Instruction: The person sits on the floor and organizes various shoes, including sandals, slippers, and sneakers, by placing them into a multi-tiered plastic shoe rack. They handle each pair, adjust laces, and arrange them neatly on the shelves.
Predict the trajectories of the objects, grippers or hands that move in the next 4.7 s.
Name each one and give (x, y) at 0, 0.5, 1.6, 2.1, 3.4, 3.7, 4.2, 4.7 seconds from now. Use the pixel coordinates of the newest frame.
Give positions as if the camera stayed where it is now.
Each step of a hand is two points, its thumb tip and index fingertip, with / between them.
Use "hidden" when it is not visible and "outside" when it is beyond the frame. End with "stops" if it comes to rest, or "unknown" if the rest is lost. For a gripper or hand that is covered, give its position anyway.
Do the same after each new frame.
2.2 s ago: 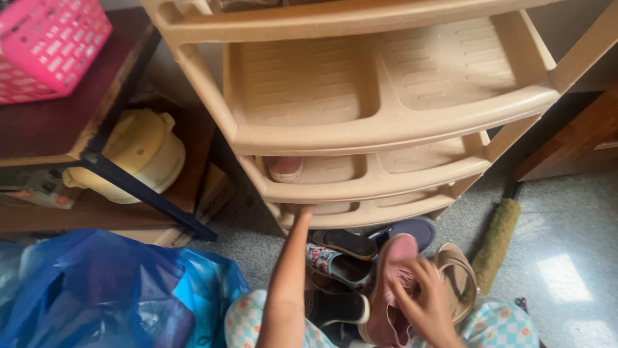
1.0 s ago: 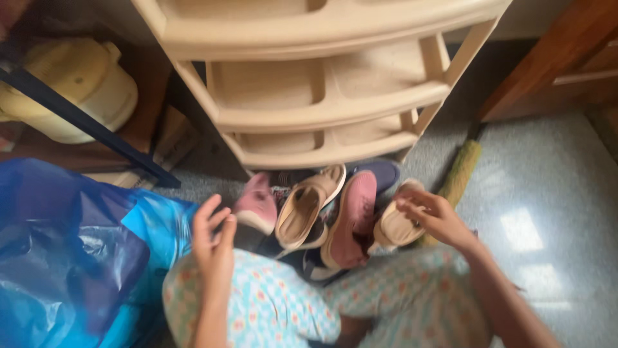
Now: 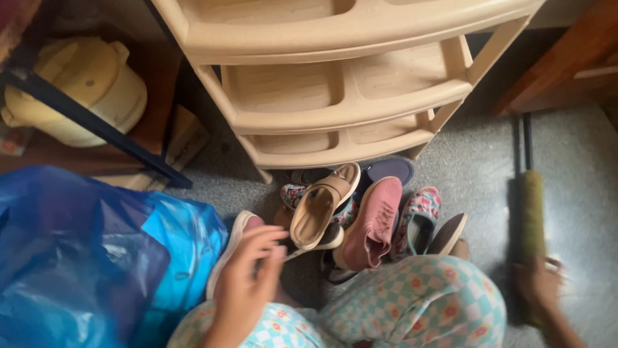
pink lace-up sneaker: (373, 223) (373, 223) (395, 239) (391, 219) stops
tan strap sandal: (323, 205) (323, 205) (323, 205) (323, 205) (335, 195) (331, 210) (360, 220) (357, 237)
tan strap sandal: (448, 237) (448, 237) (449, 256) (454, 240) stops
olive duster with black handle: (532, 222) (551, 240) stops
left hand: (279, 253)/(280, 236) (388, 253)/(405, 256) (373, 277)/(380, 253) (358, 284)/(357, 278) (338, 223)/(308, 195) (329, 250)/(299, 221) (378, 290)/(327, 260) (347, 267)/(329, 255)
right hand: (519, 250)/(544, 248) (546, 237)/(543, 230) (398, 299)/(404, 297) (408, 256)/(414, 259) (431, 238)/(434, 225) (416, 250)/(415, 242) (367, 262)/(371, 242) (375, 261)/(370, 252)

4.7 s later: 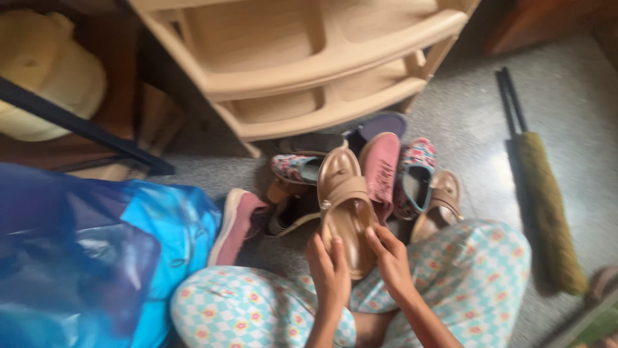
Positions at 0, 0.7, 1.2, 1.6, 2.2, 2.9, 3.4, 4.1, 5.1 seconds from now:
pink lace-up sneaker: (380, 174) (380, 174) (380, 174) (380, 174) (481, 209) (504, 223) stops
tan strap sandal: (346, 210) (364, 199) (449, 211) (384, 179) (355, 181) (398, 207) (393, 206) (311, 181) (315, 184)
tan strap sandal: (439, 204) (439, 204) (439, 204) (439, 204) (439, 204) (465, 193) (460, 181) (356, 176) (358, 179)
left hand: (339, 242)/(319, 232) (346, 228)/(347, 220) (422, 220)/(426, 214) (355, 200)/(355, 194) (331, 197)/(327, 183) (361, 220)/(365, 203) (359, 221)/(361, 202) (312, 211)/(297, 200) (339, 227)/(296, 207)
right hand: (367, 232)/(361, 224) (374, 234)/(386, 215) (465, 211)/(472, 208) (456, 204)/(460, 195) (454, 213)/(478, 197) (431, 192)/(459, 203) (439, 190)/(459, 184) (351, 213)/(348, 192) (348, 225)/(362, 199)

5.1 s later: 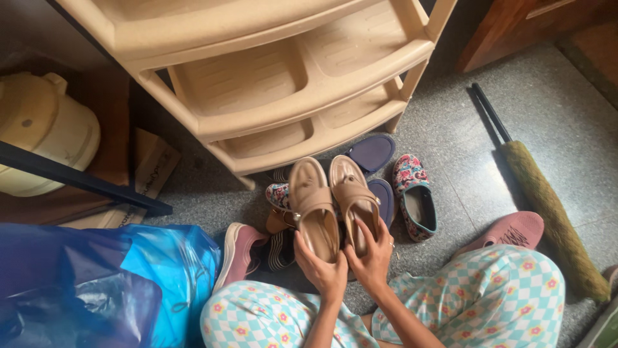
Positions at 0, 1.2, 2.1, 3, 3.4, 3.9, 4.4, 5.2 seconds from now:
pink lace-up sneaker: (240, 253) (240, 253) (240, 253) (240, 253) (240, 253) (240, 253) (240, 253) (239, 217)
tan strap sandal: (313, 208) (303, 203) (253, 149) (245, 140) stops
tan strap sandal: (354, 200) (343, 190) (290, 136) (285, 130) stops
left hand: (339, 250)/(296, 232) (331, 253)/(290, 242) (281, 157)/(246, 141) (298, 184)/(269, 160) (322, 255)/(323, 246) (332, 261)/(335, 256) (333, 259)/(338, 253) (253, 216)/(225, 190)
right hand: (348, 247)/(360, 220) (346, 243)/(354, 224) (286, 149)/(293, 131) (297, 176)/(297, 162) (352, 272)/(345, 260) (354, 268)/(349, 260) (349, 273)/(344, 264) (313, 284)/(305, 276)

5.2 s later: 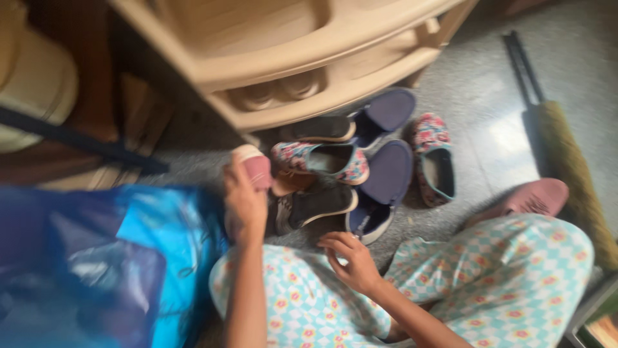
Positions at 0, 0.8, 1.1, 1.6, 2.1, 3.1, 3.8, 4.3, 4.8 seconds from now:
pink lace-up sneaker: (251, 184) (408, 191) (369, 190) (373, 185) (392, 188) (417, 172) (325, 176) (317, 177) (320, 182)
pink lace-up sneaker: (526, 201) (526, 201) (526, 201) (526, 201) (488, 226) (496, 153) (372, 161) (376, 156) (376, 156)
left hand: (265, 182)/(235, 155) (394, 244)/(347, 223) (362, 238)/(329, 211) (359, 242)/(364, 213) (346, 226)/(353, 203) (426, 234)/(438, 225) (353, 222)/(355, 201) (300, 188)/(305, 187) (324, 186)/(322, 188)
right hand: (329, 252)/(321, 244) (404, 232)/(412, 202) (393, 236)/(394, 203) (600, 254)/(596, 227) (453, 243)/(463, 229) (486, 220)/(482, 204) (388, 209)/(383, 197) (322, 193)/(327, 191) (348, 166)/(342, 176)

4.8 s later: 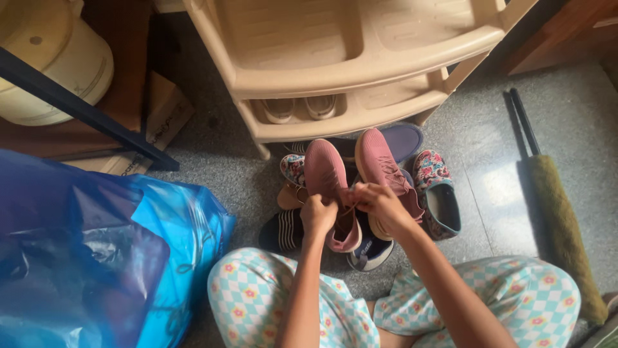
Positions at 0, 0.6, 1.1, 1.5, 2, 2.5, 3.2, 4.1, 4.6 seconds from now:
pink lace-up sneaker: (331, 193) (344, 190) (340, 192) (339, 191) (338, 191) (338, 190) (338, 202) stops
left hand: (333, 199)/(330, 201) (330, 170)/(339, 170) (327, 187)/(333, 171) (327, 181)/(329, 175) (324, 183)/(328, 175) (315, 183)/(311, 180) (306, 185)/(302, 178) (386, 178)/(390, 190) (377, 170)/(372, 180)
right hand: (361, 181)/(354, 190) (357, 171)/(348, 173) (339, 186)/(333, 179) (336, 178)/(350, 162) (339, 169)/(333, 163) (347, 172)/(343, 159) (453, 168)/(450, 159) (400, 186)/(399, 187) (430, 166)/(425, 180)

